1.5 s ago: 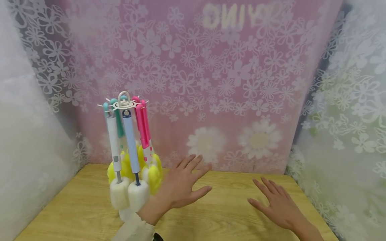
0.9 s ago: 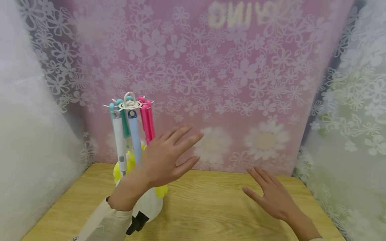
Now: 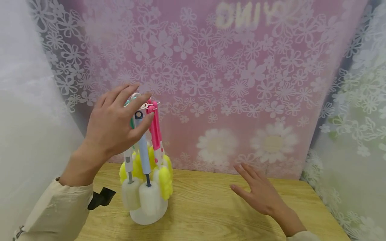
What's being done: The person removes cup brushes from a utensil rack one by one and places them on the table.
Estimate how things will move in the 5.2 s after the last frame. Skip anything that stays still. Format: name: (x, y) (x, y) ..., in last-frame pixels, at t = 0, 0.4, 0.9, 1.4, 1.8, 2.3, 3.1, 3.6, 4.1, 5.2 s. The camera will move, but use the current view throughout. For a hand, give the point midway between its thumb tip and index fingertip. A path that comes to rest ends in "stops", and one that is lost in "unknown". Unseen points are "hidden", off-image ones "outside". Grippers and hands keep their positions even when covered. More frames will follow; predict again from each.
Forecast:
white rotating utensil rack: (144, 164) (144, 164) (142, 161) (140, 161) (139, 159) (141, 158) (142, 158) (143, 158) (142, 157) (144, 153)
pink-handled yellow sponge brush: (159, 158) (159, 158) (159, 158) (159, 158) (159, 158) (158, 155) (166, 156) (185, 154) (197, 167) (192, 202)
right hand: (237, 174) (234, 176) (227, 176) (205, 164) (179, 153) (159, 144) (168, 143) (191, 145) (200, 154) (195, 190)

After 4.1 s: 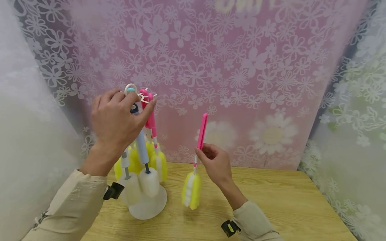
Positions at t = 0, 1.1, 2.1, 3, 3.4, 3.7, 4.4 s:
pink-handled yellow sponge brush: (197, 163) (191, 196) (187, 200) stops
pink-handled yellow sponge brush: (156, 145) (156, 145) (156, 145) (156, 147) (157, 149) (156, 150) (167, 152)
left hand: (150, 104) (150, 102) (147, 100) (142, 101) stops
right hand: (200, 149) (194, 184) (195, 185) (169, 140) (160, 133) (156, 132) (168, 132)

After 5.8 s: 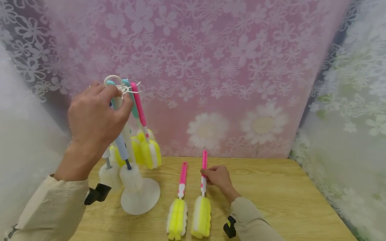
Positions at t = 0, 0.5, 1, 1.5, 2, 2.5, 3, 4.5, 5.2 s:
pink-handled yellow sponge brush: (203, 191) (197, 195) stops
pink-handled yellow sponge brush: (147, 135) (147, 135) (147, 135) (146, 138) (146, 140) (140, 145) (142, 145) (220, 164) (219, 194)
left hand: (127, 95) (127, 95) (126, 96) (118, 98) (120, 98) (125, 97) (126, 97) (121, 96) (120, 97)
right hand: (206, 172) (199, 178) (198, 181) (205, 172) (197, 160) (164, 142) (142, 131) (222, 146) (220, 179)

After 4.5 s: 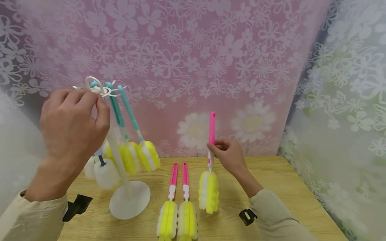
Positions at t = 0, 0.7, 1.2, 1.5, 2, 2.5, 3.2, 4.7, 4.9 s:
pink-handled yellow sponge brush: (210, 164) (210, 194) (205, 198) stops
teal-handled yellow sponge brush: (141, 137) (141, 137) (141, 137) (141, 137) (141, 137) (141, 140) (140, 144) (133, 146) (135, 146)
right hand: (212, 146) (211, 179) (207, 185) (206, 186) (207, 184) (214, 178) (203, 163) (133, 136) (135, 135)

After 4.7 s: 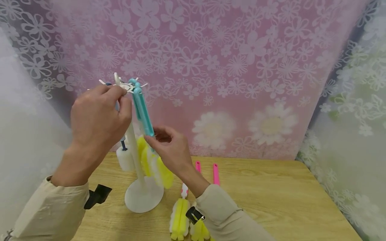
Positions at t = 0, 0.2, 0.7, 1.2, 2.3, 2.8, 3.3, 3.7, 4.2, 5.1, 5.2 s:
teal-handled yellow sponge brush: (153, 144) (156, 144) (200, 138) (244, 166) (237, 199) stops
teal-handled yellow sponge brush: hidden hidden (149, 141) (151, 142) (151, 142) (149, 146) (146, 148) (147, 148) (144, 147) (146, 149) (150, 147)
teal-handled yellow sponge brush: hidden hidden hidden hidden hidden (153, 133) (151, 135) (154, 136) (147, 125) stops
right hand: (152, 134) (155, 132) (200, 126) (244, 148) (237, 187) (243, 185) (237, 171) (200, 151) (146, 134) (148, 135) (154, 133)

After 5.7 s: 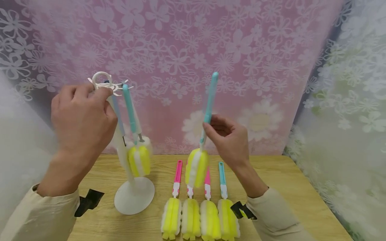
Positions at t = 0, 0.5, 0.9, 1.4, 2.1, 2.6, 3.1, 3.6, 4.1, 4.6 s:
teal-handled yellow sponge brush: (204, 135) (257, 149) (257, 184) (246, 193) (243, 194) stops
teal-handled yellow sponge brush: (135, 138) (137, 140) (138, 141) (138, 141) (138, 141) (135, 144) (133, 146) (132, 145) (131, 145) (129, 147)
left hand: (109, 96) (118, 93) (118, 91) (117, 93) (117, 93) (112, 96) stops
right hand: (209, 123) (263, 138) (258, 165) (247, 181) (244, 181) (243, 171) (208, 155) (153, 140) (132, 134) (130, 136)

